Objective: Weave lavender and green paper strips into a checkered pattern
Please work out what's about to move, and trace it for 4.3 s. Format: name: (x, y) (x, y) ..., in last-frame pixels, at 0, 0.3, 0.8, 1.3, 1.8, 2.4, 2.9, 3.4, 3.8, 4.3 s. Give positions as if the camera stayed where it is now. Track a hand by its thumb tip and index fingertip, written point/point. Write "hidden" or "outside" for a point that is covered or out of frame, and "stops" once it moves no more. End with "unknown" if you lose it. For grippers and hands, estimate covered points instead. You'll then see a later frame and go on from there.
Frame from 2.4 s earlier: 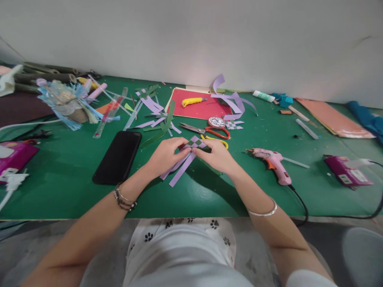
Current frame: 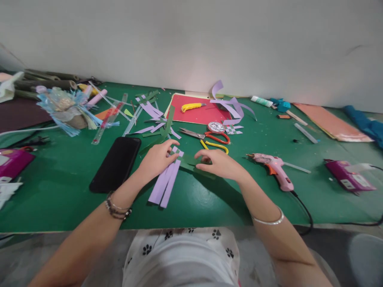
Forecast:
woven lavender and green paper strips: (176, 162) (176, 167) (184, 170) (184, 172) (184, 167) (181, 167) (179, 183) (184, 168) (180, 166) (180, 167)
pink hot glue gun: (274, 165) (274, 165) (274, 165) (274, 165) (274, 163) (275, 161) (276, 160) (278, 158) (243, 153) (215, 158)
left hand: (179, 155)/(180, 150) (176, 158)/(177, 157) (186, 165)/(188, 161) (181, 174)/(181, 165) (185, 166)/(189, 153) (178, 164)/(181, 153) (198, 174)/(198, 167) (192, 161)/(188, 161) (178, 155)/(177, 156) (176, 155)/(176, 156)
right hand: (197, 167)/(195, 163) (205, 150)/(201, 152) (292, 161)/(286, 157) (282, 176)/(279, 182) (276, 173)/(275, 174) unknown

